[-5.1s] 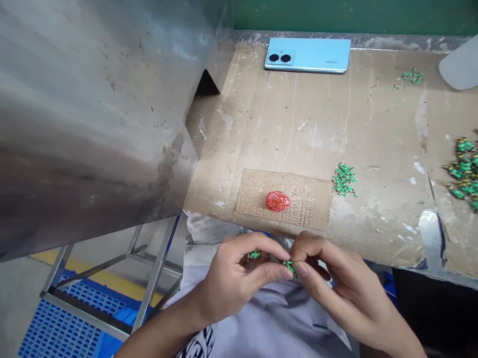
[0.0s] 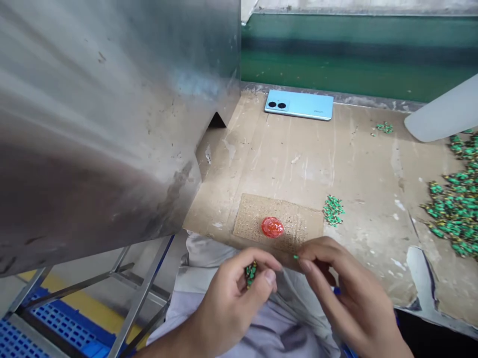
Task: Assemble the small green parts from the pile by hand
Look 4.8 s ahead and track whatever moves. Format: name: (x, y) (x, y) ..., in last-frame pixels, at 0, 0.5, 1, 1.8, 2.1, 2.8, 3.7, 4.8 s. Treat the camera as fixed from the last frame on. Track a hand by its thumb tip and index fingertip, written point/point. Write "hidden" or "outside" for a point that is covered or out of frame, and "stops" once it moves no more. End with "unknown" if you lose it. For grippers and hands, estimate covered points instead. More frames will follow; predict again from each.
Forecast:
handful of green and brass parts: (250, 272) (248, 273) (248, 273) (248, 274) (249, 274) (250, 272) (262, 275) (252, 269)
tiny green pin: (296, 258) (281, 229) (278, 226) (278, 226) (284, 227) (303, 252) (322, 260) (297, 283)
left hand: (274, 270)/(281, 272) (266, 269)/(274, 250) (267, 269)/(278, 250) (266, 268)/(276, 248) (267, 269)/(275, 247) (269, 269)/(274, 247) (273, 285)/(283, 262) (293, 285)/(274, 274)
right hand: (302, 263)/(298, 269) (289, 233)/(284, 236) (285, 231)/(279, 233) (283, 228)/(277, 231) (295, 231)/(289, 233) (308, 255)/(305, 260) (323, 267)/(323, 270) (300, 290)/(297, 292)

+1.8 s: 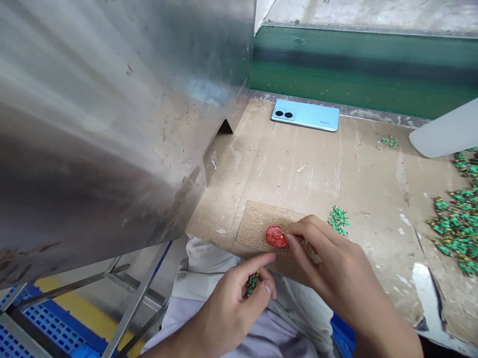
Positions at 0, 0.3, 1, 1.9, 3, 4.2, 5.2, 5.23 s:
handful of green and brass parts: (252, 283) (252, 284) (253, 281) (268, 286) (257, 279) (261, 279) (264, 293) (264, 293)
tiny green pin: (284, 236) (291, 237) (308, 263) (328, 273) (303, 297) (298, 294) (295, 306) (294, 306)
green and brass assembly: hidden hidden hidden hidden (282, 289) (289, 296) (294, 311) (294, 311)
left hand: (270, 278)/(279, 257) (271, 279)/(279, 256) (273, 279)/(278, 256) (279, 297)/(289, 273) (300, 298)/(279, 285) (294, 298)/(288, 281) (289, 308)/(298, 306) (288, 308)/(297, 307)
right hand: (289, 238)/(283, 240) (302, 242)/(295, 243) (313, 267)/(310, 272) (328, 280)/(329, 283) (306, 304)/(305, 306) (302, 298)/(301, 304) (298, 305)/(299, 317) (298, 306)/(299, 318)

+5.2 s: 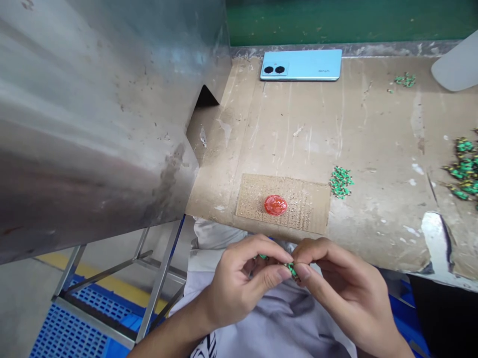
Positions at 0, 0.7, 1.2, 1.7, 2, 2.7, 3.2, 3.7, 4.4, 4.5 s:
handful of green and brass parts: (262, 258) (266, 262) (259, 254) (260, 257) (262, 257) (269, 253) (261, 246) (268, 258) (263, 260) (263, 260)
tiny green pin: hidden hidden hidden hidden hidden hidden hidden (304, 248) (293, 258) (293, 260)
left hand: (286, 268)/(295, 265) (294, 275)/(295, 275) (291, 269)/(291, 264) (283, 260)/(290, 264) (289, 264)/(298, 258) (284, 249)/(284, 253) (278, 247)/(278, 259) (296, 255)/(310, 260) (289, 260)/(300, 273) (290, 261)/(298, 274)
right hand: (296, 265)/(297, 275) (294, 269)/(293, 278) (291, 275)/(290, 274) (298, 269)/(289, 273) (306, 272)/(296, 275) (369, 201)/(362, 197) (348, 198)/(342, 201) (310, 245)/(307, 255) (294, 264)/(291, 265) (295, 266)/(294, 270)

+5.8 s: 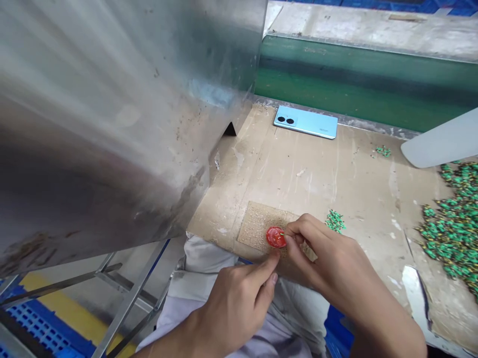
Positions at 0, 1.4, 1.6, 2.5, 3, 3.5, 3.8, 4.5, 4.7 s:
handful of green and brass parts: hidden hidden hidden (270, 283) (264, 293) (251, 285) (248, 278) (254, 279) (254, 280)
tiny green pin: (282, 235) (309, 264) (309, 266) (310, 289) (310, 290) (309, 310) (316, 301) (304, 297) (293, 296)
green and brass assembly: hidden hidden hidden (278, 286) (281, 292) (287, 293) (285, 303) (283, 297) (284, 298)
left hand: (271, 276)/(282, 253) (268, 275)/(282, 253) (269, 275)/(282, 253) (289, 297)/(291, 280) (300, 302)/(266, 291) (286, 280)/(270, 280) (284, 280)/(264, 273) (289, 294)/(278, 285) (287, 291)/(279, 283)
right hand: (287, 235)/(287, 244) (315, 264)/(315, 274) (317, 267)/(317, 278) (310, 297)/(312, 302) (307, 300)/(310, 302) (312, 314)/(316, 319) (317, 304)/(318, 309) (306, 299)/(305, 311) (295, 296)/(294, 306)

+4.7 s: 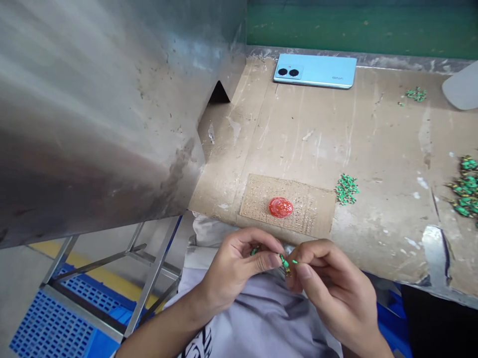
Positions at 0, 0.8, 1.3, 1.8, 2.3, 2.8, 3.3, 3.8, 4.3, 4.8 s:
handful of green and brass parts: (255, 250) (253, 254) (256, 255) (250, 264) (269, 263) (284, 283) (275, 267) (273, 260) (271, 255) (266, 258)
tiny green pin: (295, 262) (285, 269) hidden hidden hidden hidden hidden hidden hidden hidden
green and brass assembly: (285, 265) (284, 273) (288, 268) (289, 264) (332, 247) hidden hidden hidden hidden hidden
tiny green pin: hidden hidden hidden hidden hidden hidden hidden hidden (359, 201) (291, 253)
left hand: (288, 258)/(281, 251) (294, 266)/(288, 271) (291, 268)/(288, 270) (283, 266)/(291, 264) (286, 272)/(294, 258) (304, 312)/(291, 275) (292, 280)/(290, 269) (294, 267)/(290, 273) (294, 261)/(293, 257) (294, 262)/(297, 282)
right hand: (297, 262)/(297, 271) (286, 267)/(287, 280) (285, 277)/(286, 275) (299, 275)/(292, 275) (356, 250)/(354, 252) (363, 211)/(358, 207) (350, 206)/(346, 204) (357, 202)/(353, 206) (362, 212)/(356, 205) (300, 266)/(291, 265)

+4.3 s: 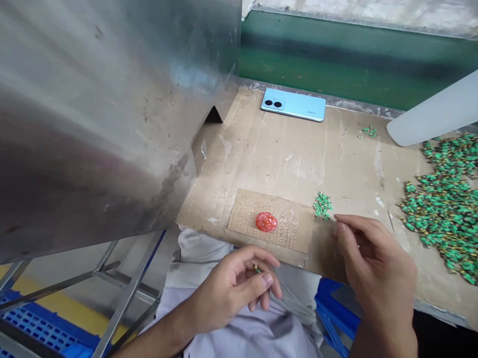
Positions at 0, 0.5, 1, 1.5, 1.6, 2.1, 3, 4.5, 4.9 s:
handful of green and brass parts: (258, 270) (253, 273) (248, 276) (251, 264) (250, 264) (248, 267) (247, 268) hidden hidden
tiny green pin: (333, 218) (276, 267) (272, 272) (273, 224) (269, 222) (266, 226) (273, 221) (312, 217) (308, 220)
left hand: (279, 275)/(278, 271) (278, 276)/(281, 297) (268, 278)/(272, 282) (264, 266)/(274, 254) (264, 267)/(274, 247) (263, 266)/(270, 239) (262, 265)/(269, 239) stops
right hand: (336, 228)/(331, 221) (284, 280)/(276, 279) (284, 270)/(277, 273) (279, 228)/(278, 233) (275, 227)/(274, 230) (269, 228)/(267, 229) (275, 224)/(275, 227) (318, 222)/(315, 224) (370, 226)/(368, 227)

